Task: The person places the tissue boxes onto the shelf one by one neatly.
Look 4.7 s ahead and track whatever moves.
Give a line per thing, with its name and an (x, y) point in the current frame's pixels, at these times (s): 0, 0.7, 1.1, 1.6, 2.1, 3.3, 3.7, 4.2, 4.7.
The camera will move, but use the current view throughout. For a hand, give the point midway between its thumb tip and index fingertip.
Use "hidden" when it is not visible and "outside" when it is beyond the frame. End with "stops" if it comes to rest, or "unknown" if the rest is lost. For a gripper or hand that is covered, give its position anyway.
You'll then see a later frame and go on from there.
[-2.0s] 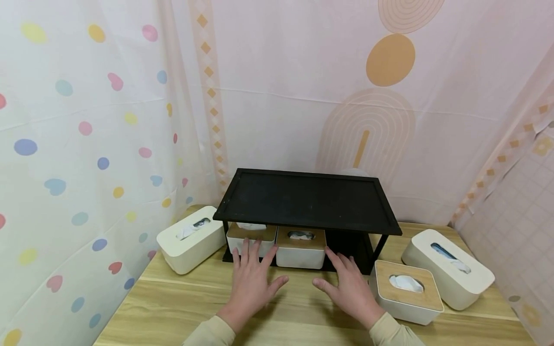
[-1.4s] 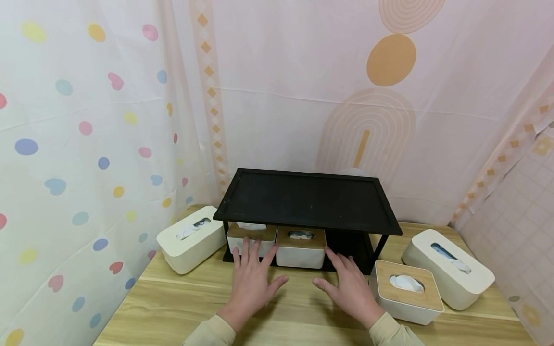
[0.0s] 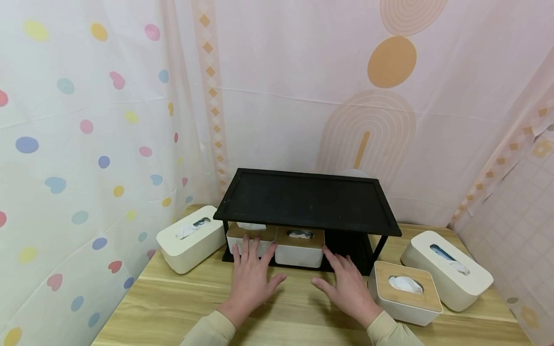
left hand: (268, 257) (268, 256) (268, 256) (268, 256) (268, 255) (271, 256) (282, 259) (307, 272) (327, 281)

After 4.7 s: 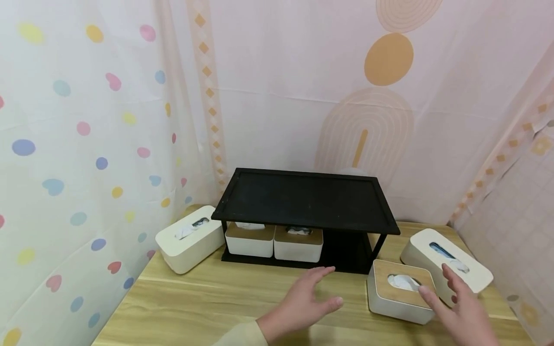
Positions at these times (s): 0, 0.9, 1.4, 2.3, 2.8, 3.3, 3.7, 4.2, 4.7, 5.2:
white tissue box with wooden lid: (403, 291) (401, 291) (401, 291) (393, 290) (382, 290) (370, 289) (358, 286) (342, 282) stops
left hand: (325, 280) (344, 290) (355, 300) (358, 304) (350, 304) (337, 303) (324, 298) (307, 289) (302, 283) (303, 278)
right hand: (415, 272) (409, 285) (408, 284) (399, 284) (388, 284) (378, 283) (366, 281) (354, 281) stops

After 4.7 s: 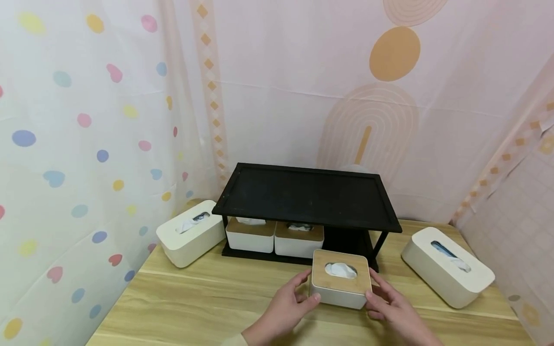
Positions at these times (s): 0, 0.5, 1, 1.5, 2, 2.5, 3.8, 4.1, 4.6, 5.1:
white tissue box with wooden lid: (340, 279) (340, 278) (341, 278) (340, 278) (349, 272) (353, 263) (351, 259) (351, 258) (351, 255) (350, 250)
left hand: (302, 280) (303, 274) (302, 270) (301, 270) (310, 264) (316, 256) (321, 284) (320, 286) (321, 284) (323, 280)
right hand: (353, 278) (355, 277) (355, 275) (355, 273) (363, 269) (367, 261) (362, 261) stops

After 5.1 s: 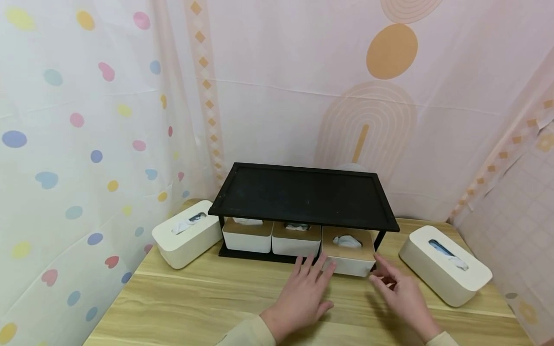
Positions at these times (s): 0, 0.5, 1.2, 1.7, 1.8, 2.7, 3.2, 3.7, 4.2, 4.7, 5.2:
left hand: (320, 280) (321, 279) (319, 274) (318, 268) (317, 267) (318, 263) (317, 260) (315, 260) (309, 267) (263, 276) (237, 266)
right hand: (358, 263) (357, 262) (356, 265) (356, 263) (355, 263) (353, 263) (352, 260) (342, 278) stops

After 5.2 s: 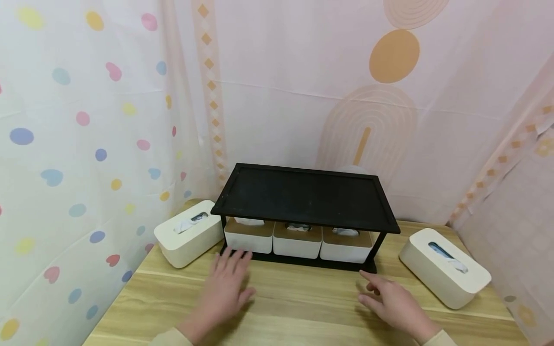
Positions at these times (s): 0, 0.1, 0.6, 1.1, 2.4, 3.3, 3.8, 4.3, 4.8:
long cream tissue box: (190, 233) (190, 233) (190, 233) (189, 234) (184, 251) (192, 278) (234, 283) (263, 283) (269, 285)
left hand: (239, 266) (226, 256) (176, 229) (172, 231) (162, 245) (164, 272) (205, 276) (230, 273) (230, 274)
right hand: (344, 283) (344, 284) (337, 286) (327, 287) (309, 287) (287, 297) (286, 298) (292, 295) (295, 289)

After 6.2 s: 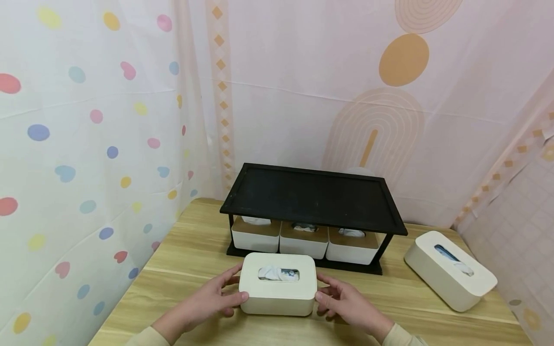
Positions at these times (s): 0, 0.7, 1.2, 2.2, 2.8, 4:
right hand: (304, 281) (302, 276) (301, 274) (302, 273) (303, 273) (304, 267)

